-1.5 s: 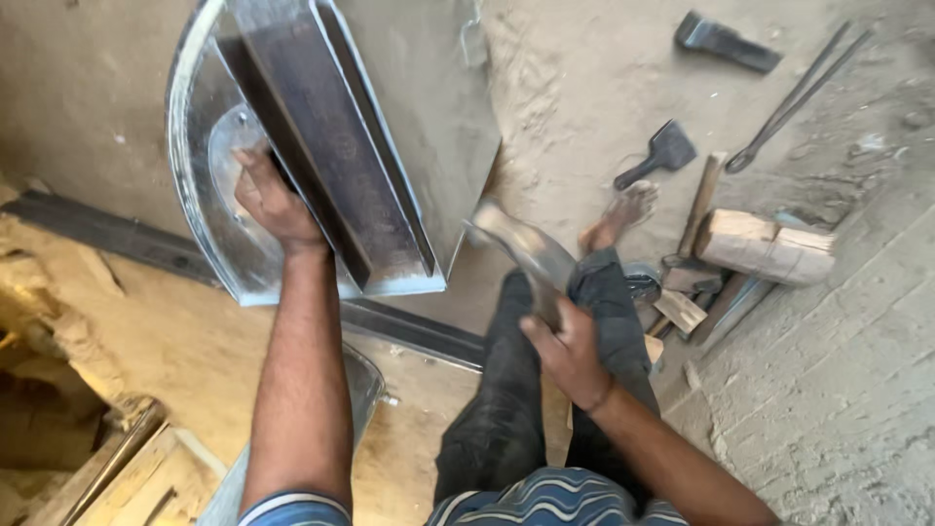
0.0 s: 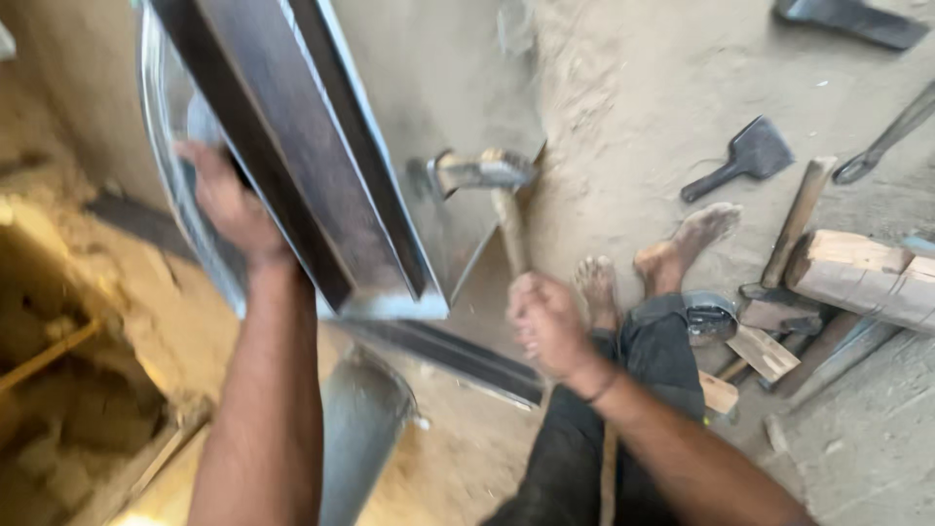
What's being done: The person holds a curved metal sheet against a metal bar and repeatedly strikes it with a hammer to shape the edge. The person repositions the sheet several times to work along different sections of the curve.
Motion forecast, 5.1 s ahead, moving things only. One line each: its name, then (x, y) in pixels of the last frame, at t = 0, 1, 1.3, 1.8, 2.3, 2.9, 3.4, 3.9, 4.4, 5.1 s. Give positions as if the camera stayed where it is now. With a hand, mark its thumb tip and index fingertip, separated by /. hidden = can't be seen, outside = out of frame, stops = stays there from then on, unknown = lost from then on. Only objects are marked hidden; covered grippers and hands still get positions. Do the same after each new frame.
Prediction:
wooden-handled hammer: (508, 234) (549, 146) (542, 145) (590, 194) (584, 75) (457, 104) (743, 79) (471, 118) (619, 17) (426, 16)
short dark steel channel bar: (299, 139) (286, 129) (282, 130) (306, 163) (299, 137) (299, 117) (289, 120) (291, 122) (288, 105) (294, 100)
left hand: (193, 151)/(268, 136) (185, 161)/(271, 127) (193, 167)/(276, 125) (187, 157)/(284, 155) (199, 168)/(271, 143) (177, 125)/(264, 140) (192, 130)/(273, 139) (193, 140)/(256, 109) (187, 140)/(271, 115) (197, 124)/(264, 110)
right hand: (534, 278)/(529, 295) (561, 212)/(550, 241) (562, 218)/(537, 240) (597, 217)/(551, 231) (550, 167)/(535, 210) (489, 170)/(491, 214) (592, 181)/(538, 202) (521, 146)/(506, 172) (602, 77)/(543, 116) (441, 41)/(462, 103)

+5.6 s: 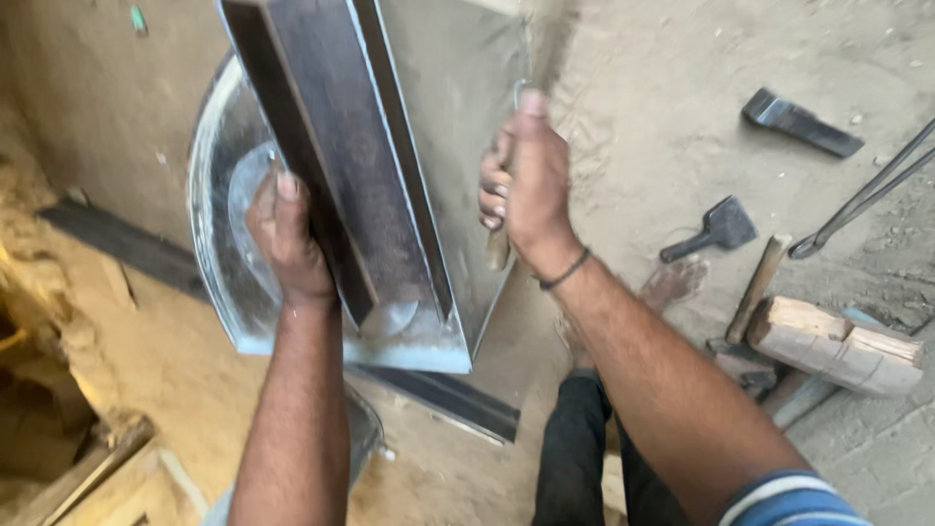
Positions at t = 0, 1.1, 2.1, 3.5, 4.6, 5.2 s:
wooden-handled hammer: (538, 73) (489, 36) (603, 171) (601, 320) (547, 468) (499, 210)
short dark steel channel bar: (343, 146) (333, 155) (333, 159) (374, 226) hidden (380, 239)
left hand: (281, 177)/(315, 145) (263, 178)/(307, 172) (301, 187)/(317, 176) (302, 223)/(315, 229) unknown
right hand: (548, 84)/(520, 146) (501, 89)/(489, 152) (601, 196)/(546, 218) (606, 377)/(576, 395) (555, 521)/(569, 506) (505, 301)/(505, 335)

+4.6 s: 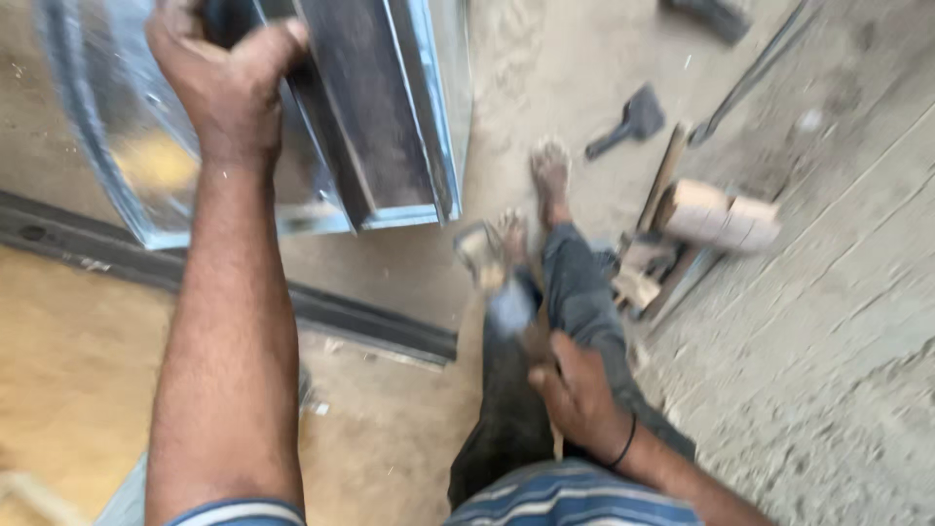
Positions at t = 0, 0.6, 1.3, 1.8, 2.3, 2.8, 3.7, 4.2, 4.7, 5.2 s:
wooden-handled hammer: (514, 314) outside outside outside outside outside (272, 191) hidden hidden hidden
short dark steel channel bar: hidden (319, 60) (326, 51) (362, 38) (374, 10) (381, 20) (318, 192) (283, 181) (281, 186) (290, 182)
quarter-round sheet metal container: (263, 102) (263, 102) (343, 75) (337, 77) (336, 45) (327, 58) (261, 61) stops
right hand: (529, 355)/(537, 344) (504, 59)/(496, 119) (335, 3)/outside outside outside outside (322, 226)/(342, 206) outside outside/(65, 166) (140, 228)/(204, 226)

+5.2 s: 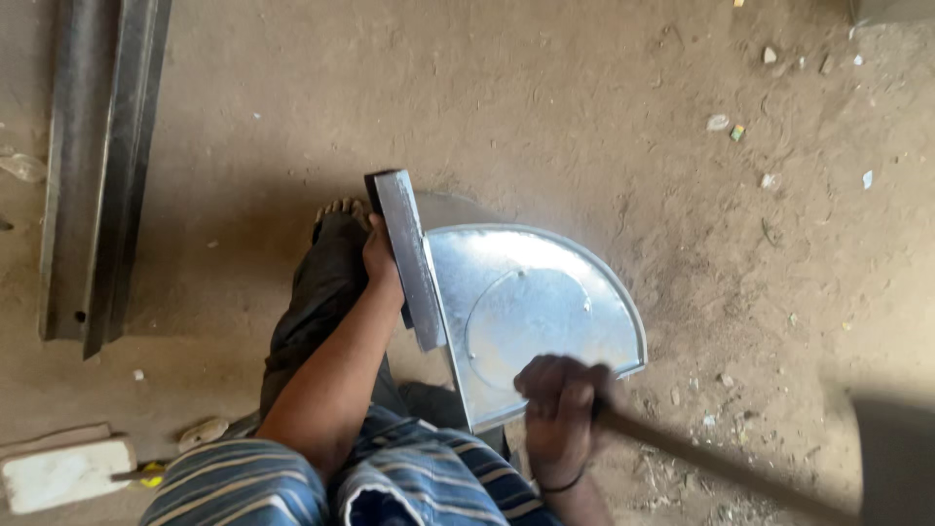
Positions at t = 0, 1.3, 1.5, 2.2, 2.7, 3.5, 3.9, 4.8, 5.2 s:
wooden-handled hammer: (730, 470) (460, 339) (761, 379) (474, 371) (484, 373) (478, 413) (484, 431) (487, 456) (487, 457)
short dark steel channel bar: (409, 259) (407, 274) (415, 295) (416, 317) (426, 337) (431, 353) (438, 370) (439, 381) (437, 381)
left hand: (371, 206)/(407, 214) (379, 233)/(412, 236) (385, 240)/(413, 246) (394, 276)/(419, 277) (409, 280)/(432, 268) (416, 312)/(436, 298) (425, 324)/(448, 314) (432, 334)/(450, 326) (427, 339)/(447, 328)
right hand: (531, 374)/(521, 388) (457, 393)/(457, 400) (538, 402)/(539, 399) (461, 420)/(470, 440) (479, 440)/(479, 434) (476, 465)/(482, 480) (488, 475)/(490, 476) (488, 496)/(493, 502) (489, 495)/(499, 504)

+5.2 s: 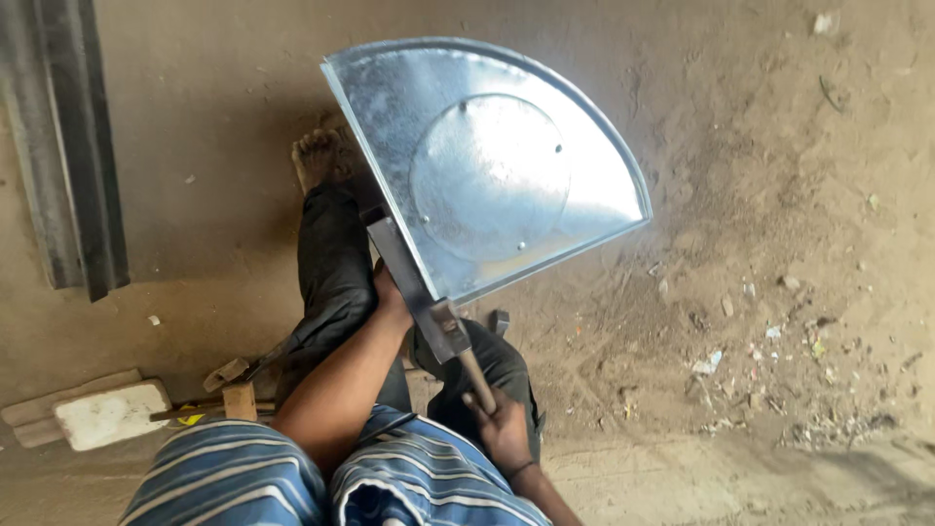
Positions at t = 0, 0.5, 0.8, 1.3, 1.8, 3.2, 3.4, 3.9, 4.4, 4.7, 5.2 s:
wooden-handled hammer: (467, 358) (511, 322) (465, 326) (533, 319) (597, 424) (463, 192) (503, 292) (406, 187) (453, 188) (434, 162) (496, 287)
short dark steel channel bar: (412, 288) (412, 281) (407, 273) (401, 256) (389, 238) (365, 189) (362, 181) (354, 163) (355, 164) (357, 173) (370, 211)
left hand: (393, 242)/(417, 230) (384, 239)/(401, 220) (378, 231)/(402, 217) (373, 211)/(396, 195) (352, 184)/(381, 167) (334, 147)/(348, 136) (339, 133)/(351, 126) (330, 122)/(345, 116) (323, 119)/(341, 113) (335, 140)/(344, 127) (352, 166)/(362, 159)
right hand: (472, 396)/(485, 405) (487, 384)/(489, 387) (465, 380)/(472, 382) (466, 347)/(471, 363) (474, 340)/(472, 346) (429, 272)/(434, 282) (416, 261)/(415, 272) (403, 257)/(412, 268) (394, 229)/(405, 252) (393, 229)/(408, 256) (431, 286)/(435, 295)

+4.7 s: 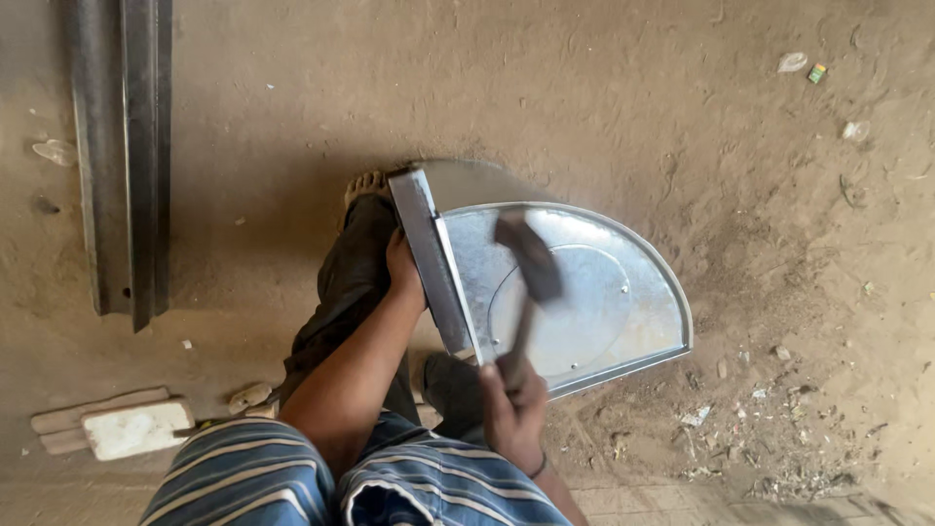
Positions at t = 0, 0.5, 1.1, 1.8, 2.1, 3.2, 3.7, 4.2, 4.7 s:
wooden-handled hammer: (526, 300) (562, 408) (571, 388) (525, 393) (517, 407) (519, 416) (571, 267) (569, 261) (583, 267)
short dark steel channel bar: (430, 260) (436, 294) (447, 322) (451, 342) (454, 348) (448, 366) (467, 308) (488, 330) (498, 336)
left hand: (413, 228)/(422, 216) (425, 253)/(434, 244) (434, 282)/(441, 269) (443, 306)/(449, 290) (443, 314)/(452, 299) (436, 331)/(452, 317) (455, 312)/(427, 315) (481, 321)/(458, 339) (488, 332)/(462, 343)
right hand: (486, 360)/(494, 382) (504, 400)/(505, 405) (516, 428)/(518, 437) (512, 454)/(516, 459) (510, 466)/(515, 467) (516, 467)/(524, 472) (583, 318)/(603, 316) (579, 308)/(595, 299) (583, 308)/(602, 307)

